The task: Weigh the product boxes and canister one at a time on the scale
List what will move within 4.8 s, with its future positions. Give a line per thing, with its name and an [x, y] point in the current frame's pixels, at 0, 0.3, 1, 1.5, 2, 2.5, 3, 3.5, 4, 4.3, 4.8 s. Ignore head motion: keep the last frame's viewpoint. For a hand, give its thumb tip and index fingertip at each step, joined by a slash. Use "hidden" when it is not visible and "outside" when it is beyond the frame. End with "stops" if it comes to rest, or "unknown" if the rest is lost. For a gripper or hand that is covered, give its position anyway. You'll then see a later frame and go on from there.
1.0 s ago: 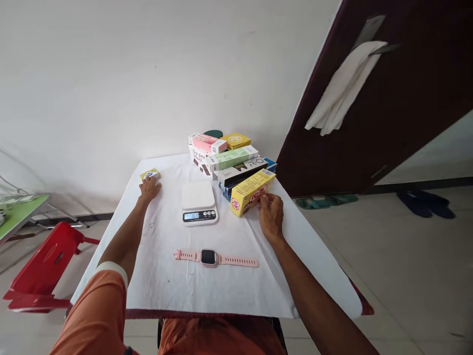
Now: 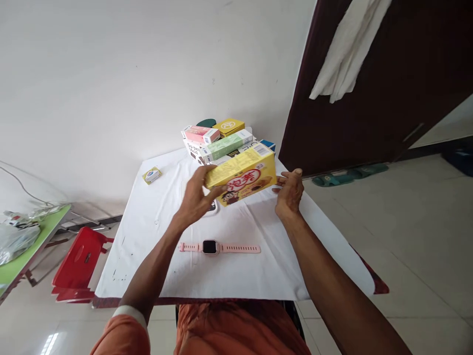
yellow snack box with red logo: [242, 176] [184, 178] [189, 182] [189, 182] [189, 182] [173, 171] [137, 158] [144, 165] stops
left hand: [224, 184]/[218, 170] [174, 186]/[171, 172] [169, 187]/[162, 173] [154, 197]/[161, 197] [170, 195]/[156, 183] [160, 178]/[153, 172] [132, 167]/[125, 163] [137, 172]/[133, 167] [141, 171]/[134, 162] [149, 165]/[140, 158] [229, 168]/[217, 164]
right hand: [300, 168]/[280, 172] [289, 169]/[273, 177] [281, 171]/[272, 178] [255, 176]/[250, 183] [256, 176]/[250, 184] stops

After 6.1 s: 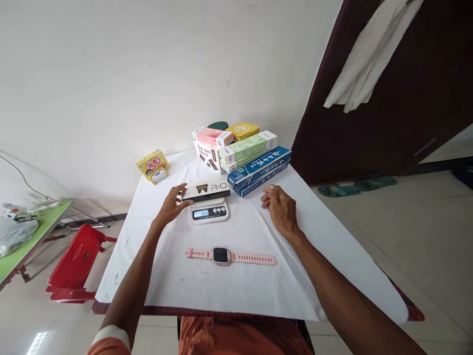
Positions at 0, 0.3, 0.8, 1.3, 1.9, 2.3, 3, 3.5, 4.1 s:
black and white R.O box: [206, 190] [206, 192] [206, 192] [208, 192] [167, 187] [157, 185] stops
left hand: [191, 201]/[187, 187] [169, 199]/[173, 199] [181, 198]/[174, 189] [201, 201]/[201, 189] [161, 194]/[159, 186] [149, 192]/[151, 186] [210, 172]/[202, 163] [247, 187]/[231, 185] [250, 184]/[239, 178]

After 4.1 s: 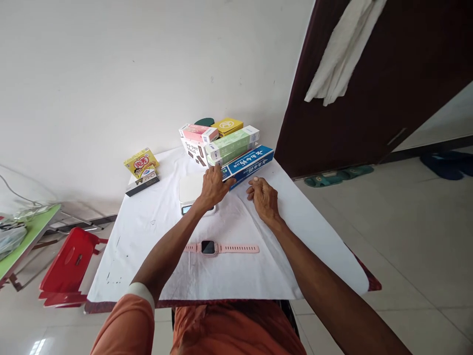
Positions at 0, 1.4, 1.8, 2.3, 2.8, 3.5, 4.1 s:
blue toothpaste box: [244, 164] [193, 188] [193, 188] [195, 188] [196, 186] [141, 172] [140, 170]
left hand: [234, 178]/[224, 172] [146, 197]/[158, 195] [148, 198]/[158, 196] [189, 200]/[179, 181] [186, 197]/[184, 185] [140, 178]/[136, 172] [143, 171]/[143, 166]

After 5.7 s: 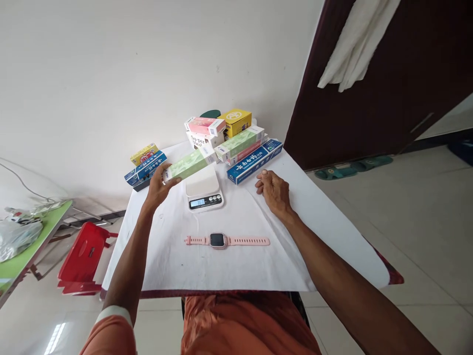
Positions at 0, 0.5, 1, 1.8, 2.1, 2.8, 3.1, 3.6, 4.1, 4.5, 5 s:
light green long box: [189, 164] [198, 182] [197, 185] [199, 185] [201, 184] [141, 163] stops
left hand: [180, 178]/[174, 166] [187, 193]/[182, 181] [160, 184]/[160, 179] [199, 193]/[189, 175] [198, 192]/[193, 181] [145, 165]/[140, 164] [151, 162]/[143, 159] [239, 156]/[227, 145] [235, 149]/[225, 145] [226, 151]/[218, 145] [243, 158]/[233, 151]
right hand: [264, 167]/[257, 180] [263, 168]/[257, 180] [262, 169]/[256, 182] [232, 192]/[235, 196] [229, 197]/[234, 201] [231, 196]/[234, 200] [232, 195]/[234, 199] [235, 193]/[236, 197] stops

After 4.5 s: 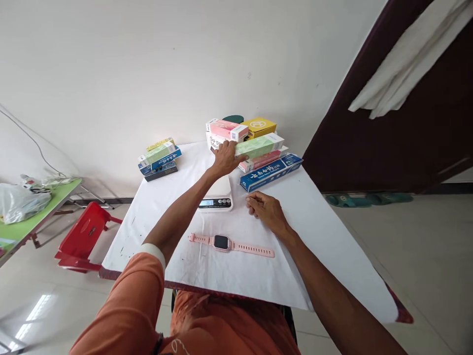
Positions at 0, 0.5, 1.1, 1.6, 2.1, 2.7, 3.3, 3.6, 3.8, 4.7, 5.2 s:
blue toothpaste box: [271, 172] [271, 172] [275, 173] [276, 162] [211, 181] [209, 181] [209, 181] [212, 180] [212, 179] [167, 173] [163, 175]
left hand: [244, 156]/[237, 149] [261, 166]/[251, 158] [261, 190]/[256, 176] [251, 181]/[250, 164] [198, 191]/[200, 178] [162, 185]/[159, 181] [186, 186]/[173, 173] [208, 190]/[202, 171] [205, 187]/[201, 177] [163, 179]/[157, 172] [218, 159]/[213, 150]

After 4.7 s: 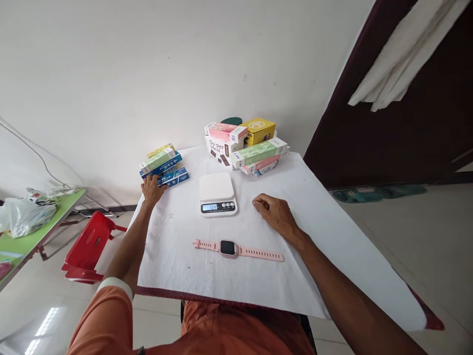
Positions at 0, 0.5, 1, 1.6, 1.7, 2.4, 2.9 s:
light green long box: [259, 152] [259, 152] [257, 152] [213, 184] stops
left hand: [165, 185]/[159, 178] [219, 163]/[213, 153] [251, 161]/[243, 152] [202, 190]/[199, 180] [202, 191]/[201, 181] [172, 187]/[170, 183] [181, 190]/[175, 182]

